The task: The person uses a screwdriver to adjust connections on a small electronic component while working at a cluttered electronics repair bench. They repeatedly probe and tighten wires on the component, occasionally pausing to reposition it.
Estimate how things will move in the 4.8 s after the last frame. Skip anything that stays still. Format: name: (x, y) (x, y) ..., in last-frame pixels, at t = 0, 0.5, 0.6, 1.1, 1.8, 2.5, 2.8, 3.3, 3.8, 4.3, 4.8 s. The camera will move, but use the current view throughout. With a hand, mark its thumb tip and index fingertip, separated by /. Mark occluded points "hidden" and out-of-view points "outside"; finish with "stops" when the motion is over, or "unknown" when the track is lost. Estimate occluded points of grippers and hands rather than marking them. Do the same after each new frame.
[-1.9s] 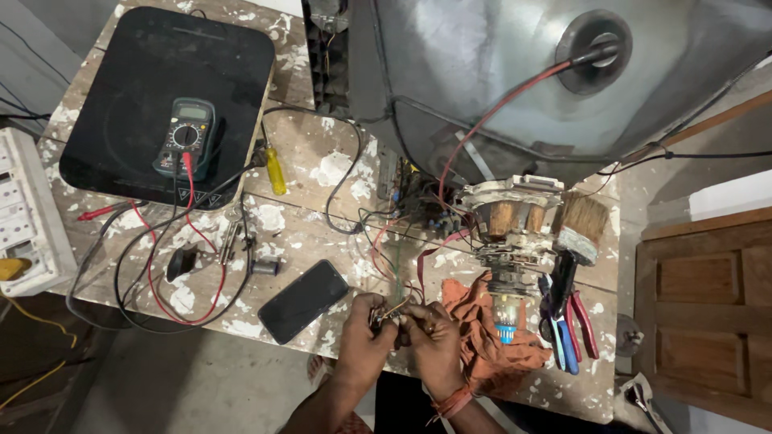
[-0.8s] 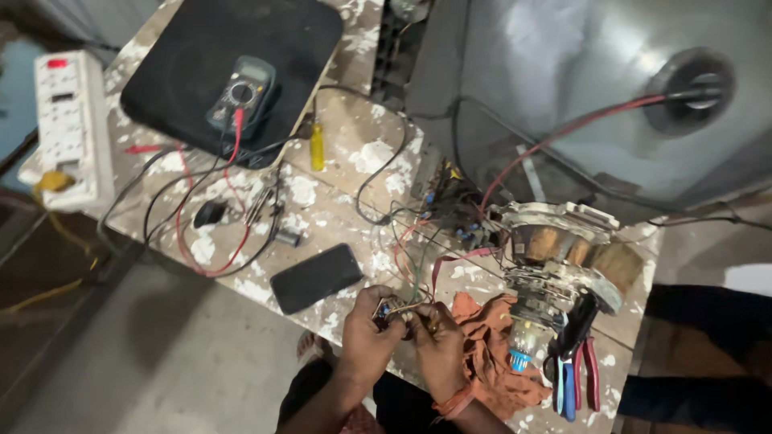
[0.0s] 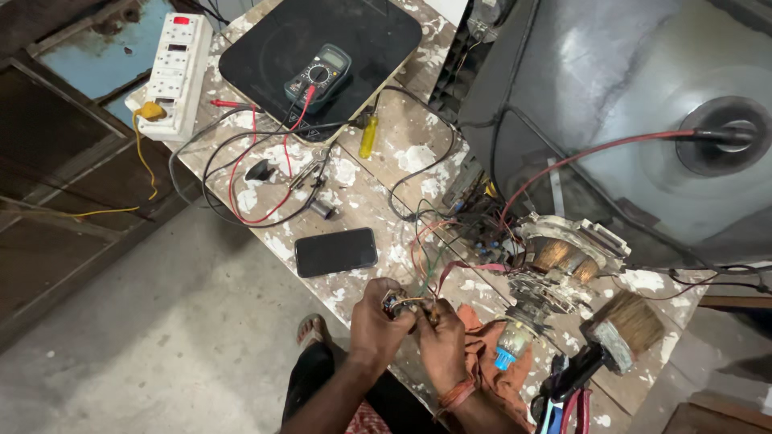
small circuit board with wires: (402, 306) (402, 304) (401, 305) (406, 308) (407, 309) (426, 339) (420, 346) (424, 332) (436, 334) (445, 340) (435, 338)
small translucent amber screwdriver: (434, 316) (436, 321) (439, 321) (441, 322) (442, 325) (469, 362) (456, 381) (513, 383) (457, 368) (473, 381) (463, 358)
left hand: (406, 312)/(395, 289) (408, 308)/(399, 288) (407, 307)/(401, 290) (413, 310)/(405, 295) (414, 312)/(399, 296) (416, 311)/(439, 314) (406, 312)/(423, 306) (415, 306)/(435, 305) (421, 313)/(452, 310) (431, 323)/(455, 316) (420, 312)/(445, 308)
right hand: (418, 311)/(418, 306) (417, 312)/(415, 303) (418, 313)/(416, 303) (420, 317)/(418, 304) (424, 321)/(434, 299) (450, 351)/(468, 328) (455, 381)/(466, 354) (472, 368)/(484, 343) (471, 364)/(481, 342) stops

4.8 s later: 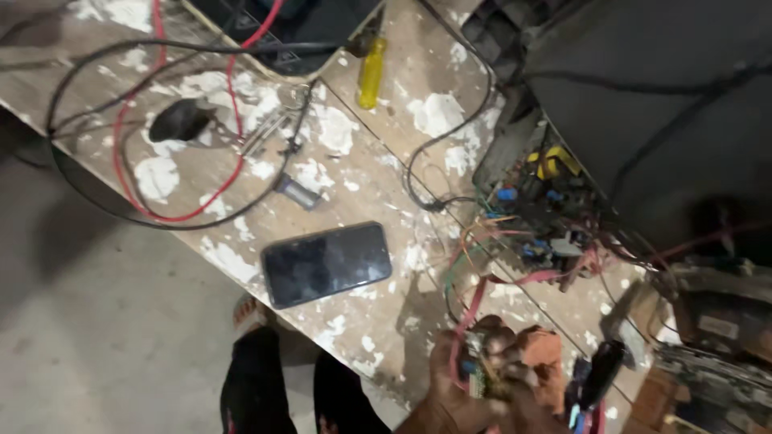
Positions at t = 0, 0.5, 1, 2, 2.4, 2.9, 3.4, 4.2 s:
small circuit board with wires: (475, 368) (489, 360) (465, 347) (449, 344) (430, 341) (424, 326) (418, 323) (410, 322)
small translucent amber screwdriver: (493, 376) (556, 386) (526, 355) (507, 351) (488, 342) (478, 334) (473, 331) (465, 328)
left hand: (450, 332)/(484, 327) (477, 337)/(482, 324) (472, 341)/(455, 337) (452, 330)/(436, 331) (434, 325)/(416, 319) (430, 317)/(407, 309) (425, 313)/(404, 305) (416, 312)/(401, 293)
right hand: (503, 378)/(512, 358) (504, 381)/(515, 364) (485, 366)/(493, 355) (472, 359)/(471, 355) (459, 352)/(464, 346) (441, 344)/(446, 341) (439, 339)/(442, 335) (431, 337)/(437, 334)

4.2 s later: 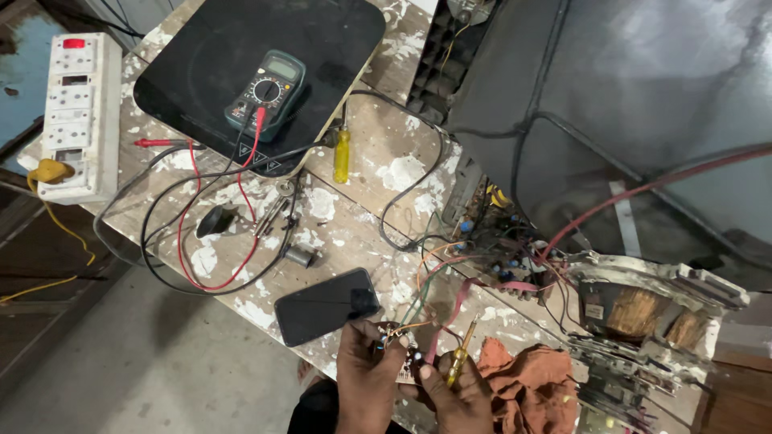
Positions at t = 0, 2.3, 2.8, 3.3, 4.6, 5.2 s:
small circuit board with wires: (402, 353) hidden hidden hidden (426, 379) (434, 385)
small translucent amber screwdriver: (460, 356) hidden hidden hidden (490, 359) (501, 362)

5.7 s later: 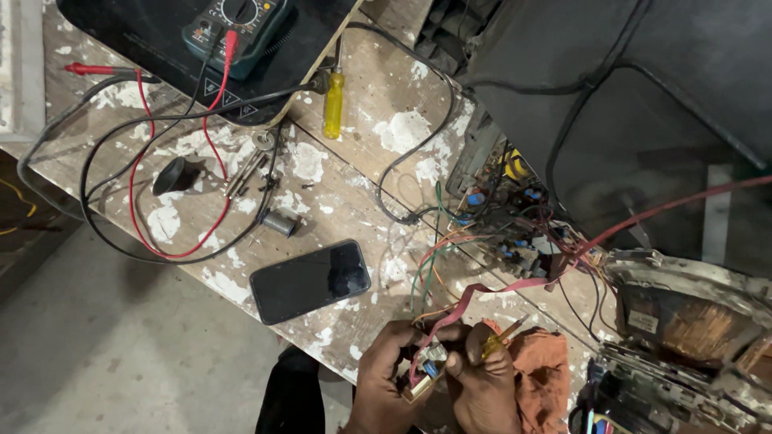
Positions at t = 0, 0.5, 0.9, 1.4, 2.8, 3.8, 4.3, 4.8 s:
small translucent amber screwdriver: (497, 341) (499, 341) (498, 343) (499, 349) (489, 361) (493, 360) stops
left hand: (440, 363)/(428, 335) (443, 364)/(429, 335) (444, 365)/(430, 334) (448, 370)/(440, 336) (411, 369)/(427, 339) (397, 366)/(423, 351) (426, 388)/(429, 353) (433, 390)/(432, 338)
right hand: (449, 358)/(473, 360) (451, 358)/(475, 359) (450, 358)/(474, 360) (451, 362)/(476, 365) (438, 373)/(453, 364) (444, 364)/(466, 373) (446, 366)/(467, 373) (453, 367)/(474, 372)

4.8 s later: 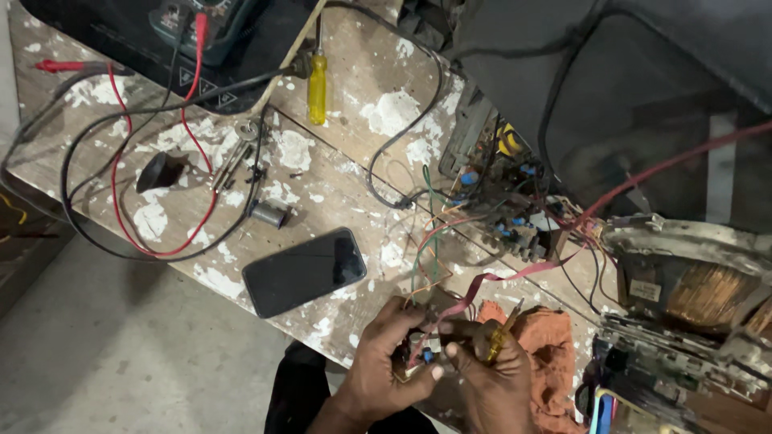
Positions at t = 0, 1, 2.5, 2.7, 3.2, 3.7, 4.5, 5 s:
small circuit board with wires: (423, 351) (410, 325) (408, 334) (410, 335) (461, 366) (493, 383) (488, 382) (470, 383)
small translucent amber screwdriver: (499, 339) (461, 355) (442, 334) (444, 340) (504, 373) (533, 386) (520, 354) (513, 360)
left hand: (433, 373)/(431, 320) (387, 301)/(408, 298) (392, 304)/(417, 285) (396, 307)/(418, 287) (482, 371)/(462, 349) (499, 378)/(483, 343) (479, 404)/(482, 375) (457, 414)/(461, 372)
right hand: (455, 349)/(476, 353) (459, 360)/(457, 342) (452, 345)/(460, 328) (463, 346)/(469, 330) (492, 360)/(493, 347) (517, 371)/(517, 362) (506, 367)/(496, 343) (488, 374)/(491, 360)

